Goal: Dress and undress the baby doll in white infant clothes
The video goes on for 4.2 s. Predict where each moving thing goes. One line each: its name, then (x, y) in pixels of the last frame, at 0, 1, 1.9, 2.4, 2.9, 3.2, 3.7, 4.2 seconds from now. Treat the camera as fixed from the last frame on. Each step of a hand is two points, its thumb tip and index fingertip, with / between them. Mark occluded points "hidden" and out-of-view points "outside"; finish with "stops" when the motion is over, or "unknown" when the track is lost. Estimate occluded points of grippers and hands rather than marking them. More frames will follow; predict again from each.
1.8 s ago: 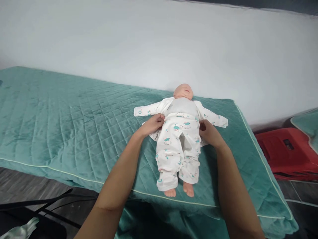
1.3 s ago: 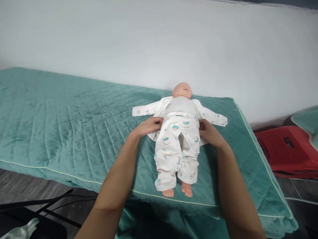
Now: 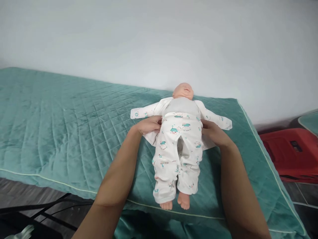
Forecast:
left hand: (162, 131)/(169, 126) (164, 131)/(170, 125) (164, 126)/(166, 125) (164, 114)/(165, 113) (173, 119)/(172, 117) (172, 116)/(170, 117) (174, 105)/(171, 108) (173, 103)/(171, 106)
right hand: (195, 130)/(190, 126) (195, 128)/(192, 122) (198, 127)/(195, 126) (198, 125)/(197, 123) (195, 121)/(196, 120) (191, 124)/(197, 123) (192, 106)/(195, 113) (190, 108)/(191, 114)

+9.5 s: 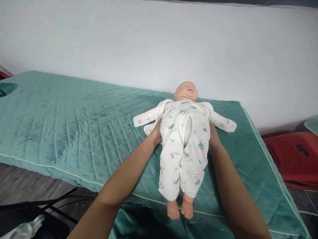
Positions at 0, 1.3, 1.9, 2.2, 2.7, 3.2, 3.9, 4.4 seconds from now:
right hand: (194, 124)/(195, 122) (197, 124)/(195, 123) (203, 121)/(201, 119) (203, 112)/(201, 111) (196, 111)/(197, 116) (194, 107)/(196, 111) (199, 110)/(199, 108) (197, 188)/(199, 180)

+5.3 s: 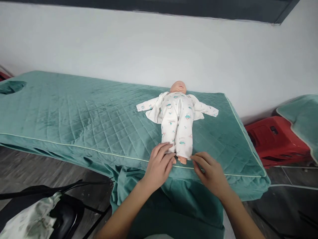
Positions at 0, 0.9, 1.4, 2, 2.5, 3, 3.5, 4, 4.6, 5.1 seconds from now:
left hand: (171, 159)/(175, 156) (163, 154)/(166, 152) (159, 158)/(160, 150) (154, 133)/(156, 129) (166, 123)/(170, 121) (171, 116)/(172, 113) (170, 125)/(172, 121) (162, 132)/(167, 131) (153, 120)/(154, 117) (153, 120)/(150, 120)
right hand: (195, 163)/(190, 158) (175, 153)/(172, 155) (186, 142)/(181, 142) (190, 122)/(187, 120) (189, 123)/(186, 122) (188, 131)/(184, 129) (193, 132)/(188, 132) (192, 134)/(188, 135) (201, 127)/(197, 124) (206, 121)/(208, 123)

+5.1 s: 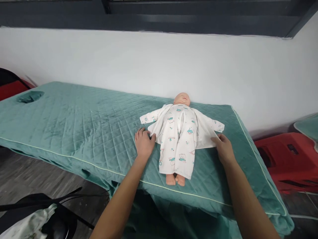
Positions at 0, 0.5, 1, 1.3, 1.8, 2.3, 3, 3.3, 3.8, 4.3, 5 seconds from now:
left hand: (154, 134)/(150, 133) (150, 132)/(150, 134) (172, 140)/(176, 140) (170, 129)/(175, 128) (177, 104)/(179, 102) (179, 101)/(181, 102) (180, 105)/(181, 104) (179, 105)/(181, 104) (179, 105)/(181, 103) (178, 106)/(184, 105) (179, 111)/(179, 113)
right hand: (210, 137)/(214, 140) (203, 135)/(210, 136) (187, 134)/(187, 134) (192, 117)/(192, 117) (183, 107)/(186, 109) (186, 105)/(184, 106) (182, 105)/(182, 103) (181, 108)/(182, 105) (181, 107)/(182, 105) (187, 107)/(182, 107) (181, 113)/(185, 116)

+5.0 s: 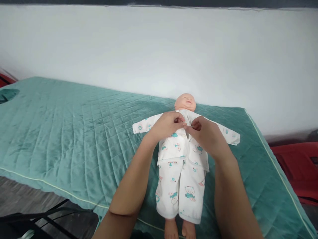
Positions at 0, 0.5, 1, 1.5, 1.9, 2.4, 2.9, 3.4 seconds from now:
left hand: (185, 123)/(184, 126) (188, 124)/(189, 126) (190, 124)/(187, 122) (187, 126)/(187, 121) (186, 127)/(187, 125) (187, 141)/(186, 143) (191, 139)/(188, 140) (190, 142)/(188, 141)
right hand: (187, 126)/(193, 130) (192, 123)/(192, 125) (186, 129)/(188, 124) (186, 131)/(186, 125) (191, 139)/(194, 137) (194, 136)/(196, 143) (191, 136)/(190, 143) (194, 133)/(191, 139)

